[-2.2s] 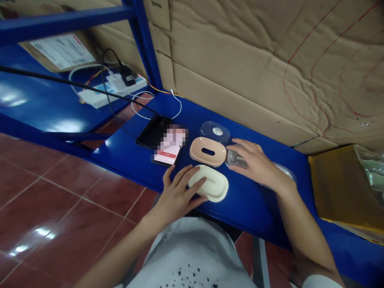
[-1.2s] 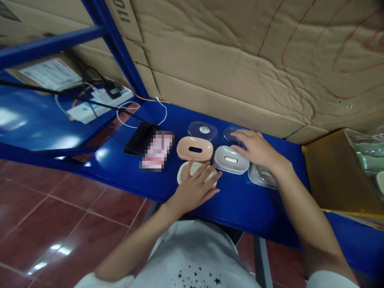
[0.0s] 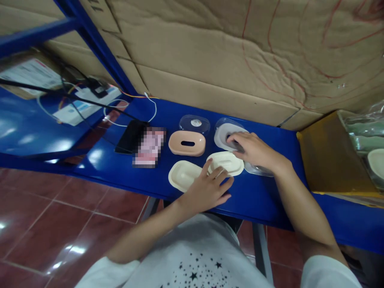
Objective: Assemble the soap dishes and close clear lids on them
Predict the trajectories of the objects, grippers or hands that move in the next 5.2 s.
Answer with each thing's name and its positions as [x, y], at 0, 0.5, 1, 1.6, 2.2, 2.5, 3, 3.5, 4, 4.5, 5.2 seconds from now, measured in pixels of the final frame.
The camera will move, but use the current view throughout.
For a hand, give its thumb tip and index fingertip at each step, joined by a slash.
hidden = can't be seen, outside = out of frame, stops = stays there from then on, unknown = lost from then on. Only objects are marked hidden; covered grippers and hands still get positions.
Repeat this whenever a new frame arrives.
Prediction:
peach slotted soap tray: [187, 143] [187, 143] [187, 143] [187, 143] [187, 143] [187, 143] [187, 143] [187, 143] [187, 143] [185, 137] [180, 159]
grey slotted soap tray: [230, 138] [224, 148] stops
grey slotted soap tray: [259, 166] [259, 166] [259, 166] [259, 166] [263, 166] [272, 178] [260, 153] stops
clear oval lid with sticker: [260, 163] [260, 163] [261, 159] [261, 133] stops
cream soap dish base: [187, 176] [187, 176] [187, 176] [187, 176] [187, 176] [187, 176] [186, 167] [185, 167] [181, 165] [180, 166] [180, 173]
cream soap dish base: [225, 164] [229, 177] [226, 178] stops
cream soap dish base: hidden hidden hidden hidden hidden [269, 185] [269, 185] [269, 183] [255, 185] stops
left hand: [231, 193]/[232, 179] [227, 193]/[227, 181] [219, 195]/[220, 174] [218, 188]/[217, 173] [209, 178]/[213, 176] [209, 178]/[212, 177] [191, 182]/[195, 170] [184, 181]/[189, 176] [178, 178]/[181, 171] [168, 178]/[170, 168] [169, 176]/[159, 161]
right hand: [234, 151]/[227, 144] [227, 159]/[219, 155] [261, 176]/[254, 149] [257, 144]/[254, 122] [265, 180]/[264, 168] [276, 192]/[272, 180] [258, 163]/[256, 157] [271, 194]/[266, 184] [251, 173]/[237, 168] [195, 147]/[191, 145] [192, 174]/[186, 172]

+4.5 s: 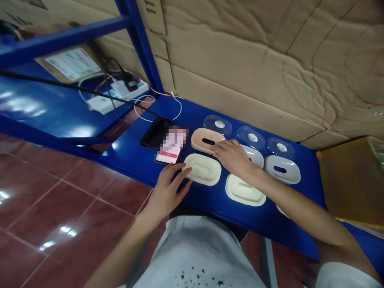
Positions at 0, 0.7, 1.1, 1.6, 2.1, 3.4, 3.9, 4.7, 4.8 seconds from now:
peach slotted soap tray: [208, 141] [204, 163] [204, 166] [206, 167] [206, 167] [205, 167] [203, 167] [207, 141] [207, 135]
clear oval lid with sticker: [218, 126] [218, 126] [218, 126] [215, 124] [211, 132] [206, 164] [204, 164] [207, 138] [208, 132]
left hand: [188, 179]/[193, 169] [189, 177]/[185, 162] [192, 178]/[195, 168] [203, 185]/[209, 172] [203, 182]/[206, 169] [197, 180]/[196, 166] [197, 178]/[195, 166] [195, 178]/[198, 168] [196, 178]/[199, 170]
right hand: [215, 152]/[211, 150] [214, 179]/[208, 176] [214, 185]/[206, 181] [213, 137]/[210, 120] [211, 145]/[207, 128] [206, 182]/[199, 164] [206, 182]/[198, 163] [207, 151]/[202, 135] [207, 145]/[203, 129]

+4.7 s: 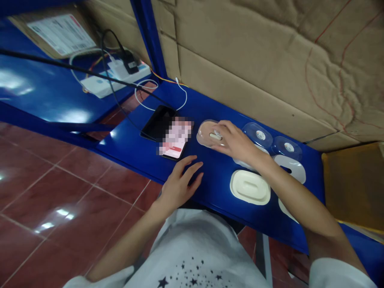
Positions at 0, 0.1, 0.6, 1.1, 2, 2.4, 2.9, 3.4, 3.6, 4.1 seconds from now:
peach slotted soap tray: [212, 136] [213, 129] [216, 125] stops
grey slotted soap tray: [245, 162] [245, 162] [245, 162] [265, 160] [246, 173] [244, 173] [243, 172] [241, 173] stops
clear oval lid with sticker: [213, 133] [213, 126] [218, 121] stops
clear oval lid with sticker: [258, 135] [258, 135] [258, 135] [258, 135] [258, 135] [258, 135] [256, 146] [253, 166] [244, 170] [242, 170]
left hand: [199, 174]/[204, 164] [200, 174]/[204, 166] [232, 200]/[237, 190] [228, 186]/[228, 181] [226, 180]/[233, 171] [226, 181]/[232, 171] [226, 181]/[232, 172] [228, 180]/[234, 164] stops
right hand: [212, 146]/[208, 130] [213, 140]/[209, 122] [253, 174]/[246, 164] [265, 172]/[257, 165] [247, 190]/[238, 183] [250, 186]/[240, 180] [252, 155]/[255, 137] [254, 184]/[257, 152] [247, 189]/[245, 161] [245, 186]/[240, 163]

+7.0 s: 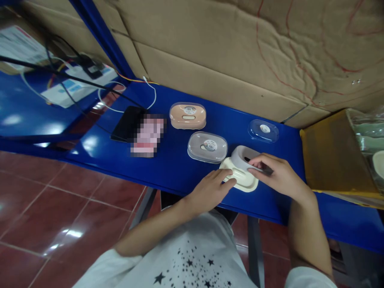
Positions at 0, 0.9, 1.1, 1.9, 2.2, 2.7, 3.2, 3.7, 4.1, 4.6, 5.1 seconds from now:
grey slotted soap tray: [248, 160] [240, 169] [240, 170] [241, 175] [239, 175] [239, 176] [239, 176] [238, 171] stops
clear oval lid with sticker: [264, 130] [264, 130] [264, 130] [264, 130] [264, 130] [264, 130] [264, 138] [251, 153] [239, 167] stops
left hand: [228, 184]/[233, 183] [227, 180]/[233, 172] [228, 180]/[233, 172] [228, 187]/[230, 182] [227, 187]/[233, 179] [225, 189]/[235, 170] [225, 189]/[234, 171] [225, 183]/[231, 161] [225, 182]/[227, 156] [225, 182]/[228, 158] [224, 181]/[229, 159]
right hand: [251, 170]/[250, 168] [236, 183]/[235, 181] [241, 187]/[233, 179] [251, 193]/[257, 172] [250, 193]/[254, 176] [253, 195]/[255, 174] [263, 152]/[268, 140] [262, 171]/[261, 149] [249, 187]/[246, 159] [245, 184]/[240, 160] [246, 185]/[240, 161]

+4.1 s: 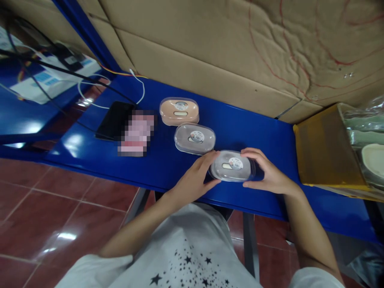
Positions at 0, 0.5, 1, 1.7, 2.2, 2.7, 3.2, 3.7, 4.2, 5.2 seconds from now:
peach slotted soap tray: [179, 113] [179, 113] [179, 113] [179, 113] [180, 113] [185, 126] [189, 147] [189, 144] [189, 145] [189, 120]
grey slotted soap tray: [194, 139] [194, 139] [194, 139] [197, 141] [215, 140] [218, 146] [224, 155] [215, 149] stops
grey slotted soap tray: [230, 167] [229, 167] [232, 167] [250, 149] [254, 150] [262, 150] stops
clear oval lid with sticker: [180, 109] [180, 109] [180, 109] [180, 109] [180, 109] [186, 123] [191, 144] [194, 127] [198, 106] [199, 106]
clear oval lid with sticker: [196, 137] [196, 137] [196, 137] [197, 138] [216, 137] [219, 143] [227, 151] stops
clear oval lid with sticker: [232, 164] [231, 164] [233, 165] [251, 146] [256, 148] [264, 147] stops
left hand: [219, 179]/[220, 153] [219, 179]/[222, 155] [218, 178]/[223, 156] [186, 158]/[191, 142] [194, 131]/[199, 114] [188, 139]/[191, 123] [186, 158]/[187, 142] [182, 157]/[173, 134] [179, 157]/[179, 141] [176, 166]/[180, 163]
right hand: [243, 184]/[240, 155] [239, 180]/[234, 157] [240, 181]/[234, 157] [256, 161]/[257, 141] [255, 158]/[258, 138] [229, 171]/[221, 158] [217, 170]/[214, 150] [194, 140]/[186, 115] [198, 125]/[190, 112] [193, 133]/[187, 125]

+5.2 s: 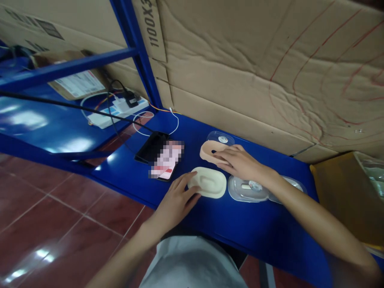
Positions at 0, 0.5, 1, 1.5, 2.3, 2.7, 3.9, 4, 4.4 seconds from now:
grey slotted soap tray: [248, 188] [248, 188] [248, 188] [248, 188] [249, 197] [251, 194] [246, 170] stops
clear oval lid with sticker: [250, 186] [250, 186] [248, 189] [249, 150] stops
clear oval lid with sticker: [289, 186] [289, 186] [289, 186] [289, 186] [289, 186] [289, 186] [290, 200] [292, 184] [279, 162]
cream soap dish base: hidden hidden hidden hidden hidden [246, 214] [242, 200] stops
left hand: [198, 195]/[202, 192] [196, 198]/[202, 192] [227, 220]/[236, 212] [227, 221]/[238, 211] [229, 219]/[239, 209] [229, 217]/[241, 208] [238, 224]/[243, 218] [245, 233]/[249, 227] [243, 233]/[244, 228]
right hand: [217, 165]/[211, 157] [234, 180]/[224, 163] [250, 209]/[238, 176] [243, 159]/[241, 140] [253, 214]/[243, 200] [257, 211]/[248, 198] [285, 214]/[282, 183] [284, 196]/[284, 169] [270, 172]/[272, 152]

